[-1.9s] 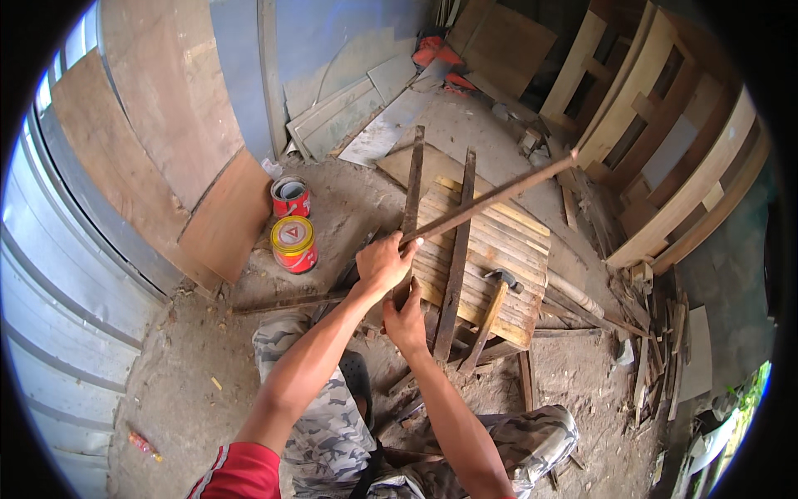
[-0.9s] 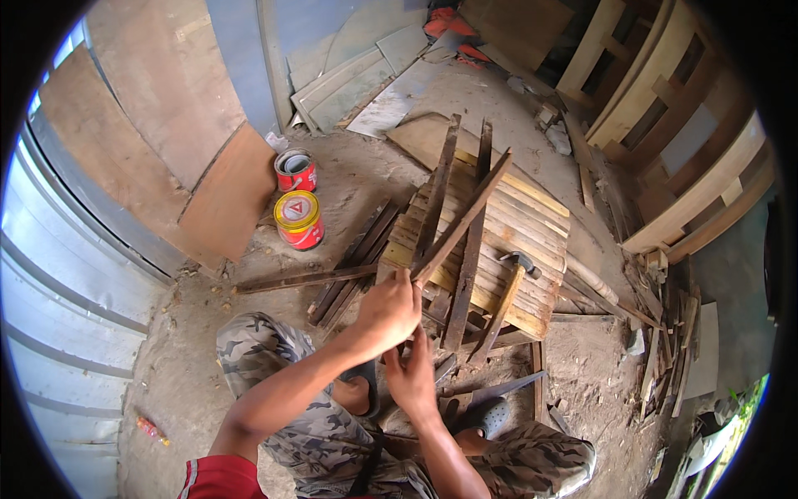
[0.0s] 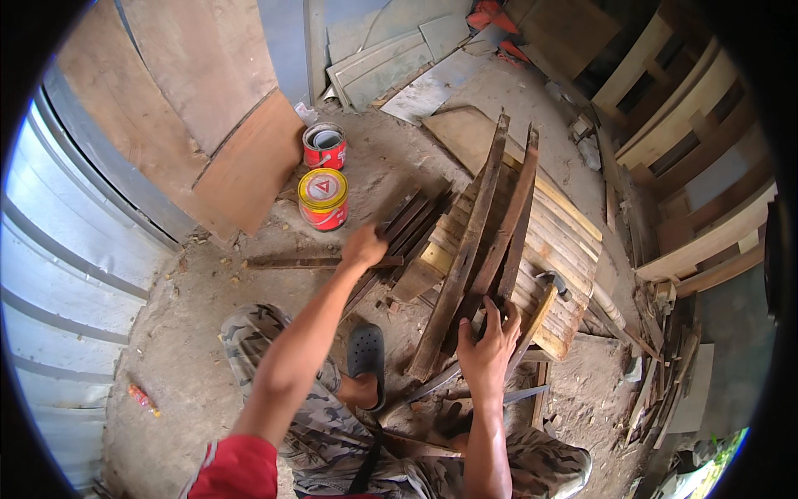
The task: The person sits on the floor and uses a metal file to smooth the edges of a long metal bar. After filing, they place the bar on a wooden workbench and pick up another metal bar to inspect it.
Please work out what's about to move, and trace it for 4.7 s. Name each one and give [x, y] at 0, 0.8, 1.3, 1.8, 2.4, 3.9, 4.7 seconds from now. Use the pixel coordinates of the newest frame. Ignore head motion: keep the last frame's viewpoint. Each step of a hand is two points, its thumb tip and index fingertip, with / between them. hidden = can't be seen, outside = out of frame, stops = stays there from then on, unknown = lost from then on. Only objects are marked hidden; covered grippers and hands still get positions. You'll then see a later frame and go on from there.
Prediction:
reddish-brown wooden stick: [496, 256] [499, 264] [500, 263] [515, 223] [498, 267] [480, 256] [457, 312]
weathered gray-brown wooden stick: [466, 249] [466, 249] [466, 249] [487, 208] [484, 224] [470, 233] [458, 258]
dark wooden stick: [515, 249] [526, 238] [531, 243] [512, 257] [520, 263] [500, 265] [514, 273]
brown wooden stick with pale tip: [322, 262] [366, 243] [404, 227] [488, 260] [494, 256] [475, 261] [454, 303]
left hand: [381, 235]/[377, 231] [359, 257]/[355, 248] [448, 151]/[420, 172] [515, 237]/[486, 200] [506, 236]/[485, 207] [472, 297]/[437, 229] [453, 301]/[441, 292]
right hand: [468, 323]/[489, 301] [478, 332]/[497, 311] [463, 347]/[493, 321] [502, 367]/[513, 346] [493, 373]/[500, 353] [459, 369]/[473, 342] [457, 353]/[458, 338]

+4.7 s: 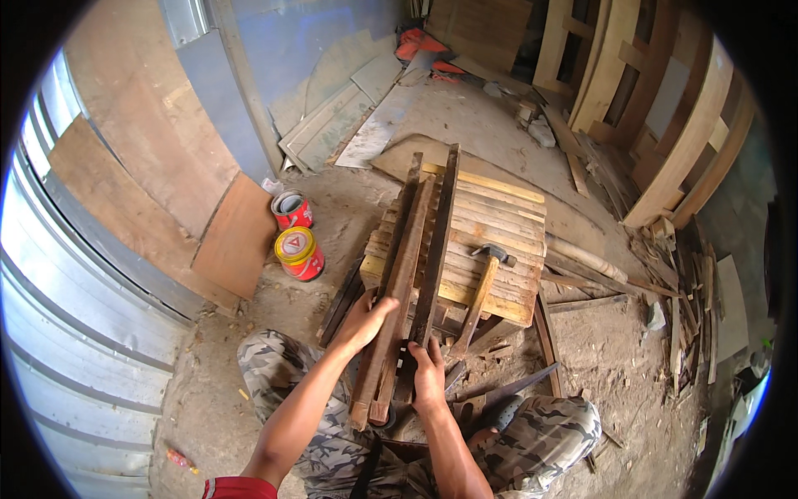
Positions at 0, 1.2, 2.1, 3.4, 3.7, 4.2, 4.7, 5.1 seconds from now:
reddish-brown wooden stick: [399, 306] [406, 286] [417, 287] [300, 236] [303, 235] [301, 237] [301, 252] [301, 252]
weathered gray-brown wooden stick: [390, 262] [388, 264] [411, 277] [293, 234] [297, 233] [292, 236] [292, 243] [292, 243]
dark wooden stick: [435, 256] [435, 235] [431, 256] [298, 234] [301, 234] [297, 237] [297, 246] [297, 246]
brown wooden stick with pale tip: [394, 299] [388, 282] [418, 284] [294, 236] [296, 236] [294, 239] [298, 255] [298, 255]
left hand: [394, 298]/[390, 297] [389, 278]/[406, 298] [441, 301]/[434, 299] [295, 281]/[276, 260] [299, 276]/[277, 254] [307, 271]/[289, 245] [384, 353]/[373, 341] [415, 377]/[412, 377]
right hand: [412, 343]/[417, 332] [386, 335]/[422, 325] [433, 327]/[445, 307] [392, 368]/[403, 356] [385, 388]/[396, 373] [407, 387]/[415, 380] [445, 432]/[444, 432] [457, 402]/[459, 409]

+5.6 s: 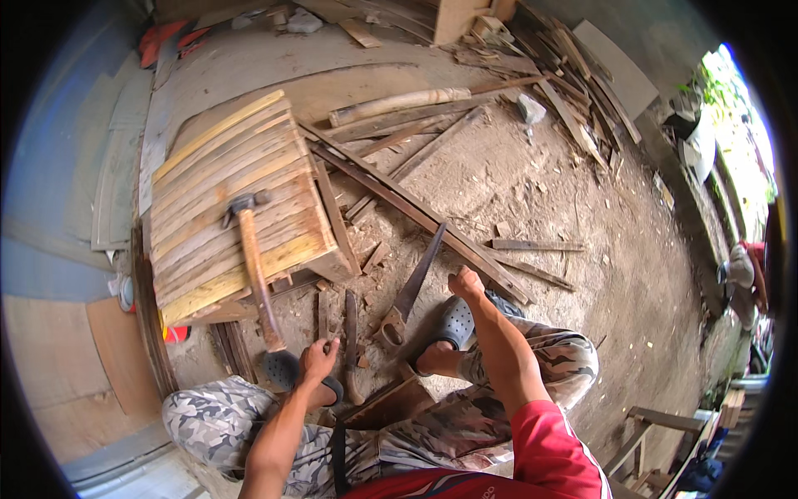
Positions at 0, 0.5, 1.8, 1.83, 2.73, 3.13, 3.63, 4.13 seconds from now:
wooden-handled claw hammer: [254, 266] [254, 266] [360, 310] [359, 310] [378, 299] [361, 297] stops
long dark wooden bar: [405, 207] [405, 207] [405, 207] [405, 207] [470, 179] [443, 154] [454, 186] [427, 165]
long brown wooden bar: [413, 200] [413, 200] [413, 200] [413, 200] [475, 173] [453, 143] [460, 178] [410, 219]
left hand: [337, 339]/[328, 346] [264, 309]/[297, 315] [361, 332]/[349, 329] [360, 334]/[348, 328] [369, 338]/[349, 329] [399, 320]/[382, 311] [389, 337]/[376, 329] [397, 315]/[386, 305]
right hand: [452, 276]/[458, 275] [434, 284]/[443, 288] [461, 267]/[470, 259] [463, 264]/[473, 255] [516, 215]/[523, 212] [539, 218]/[556, 204] [507, 226]/[513, 217] [485, 217]/[500, 212]

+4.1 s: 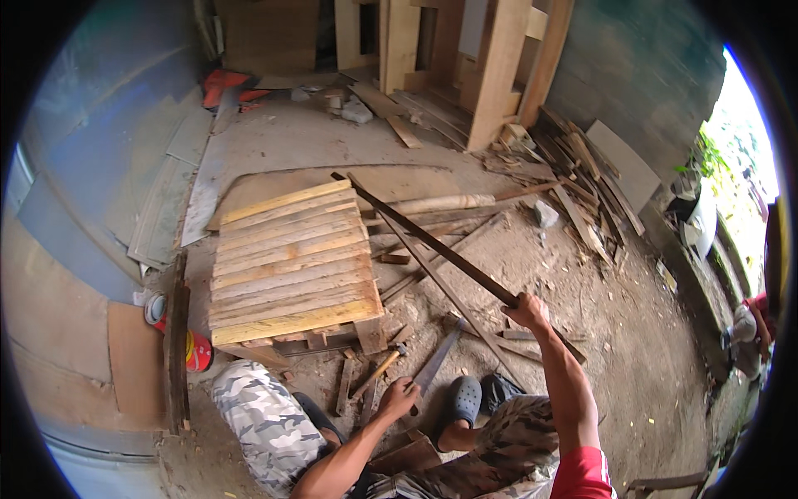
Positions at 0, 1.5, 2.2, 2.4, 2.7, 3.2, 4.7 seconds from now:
long dark wooden bar: [459, 262] [274, 272] [309, 307] [305, 308] [307, 308] [317, 302] [338, 245]
left hand: [417, 386]/[407, 378] [317, 315]/[313, 312] [297, 284]/[301, 295] [293, 283]/[299, 294] [298, 284]/[303, 296] [315, 286]/[315, 295] [399, 289]/[395, 301]
right hand: [501, 308]/[514, 305] [325, 346]/[330, 349] [332, 354]/[326, 365] [334, 369]/[339, 384] [348, 405]/[368, 402] [372, 397]/[389, 391] [459, 322]/[471, 308]

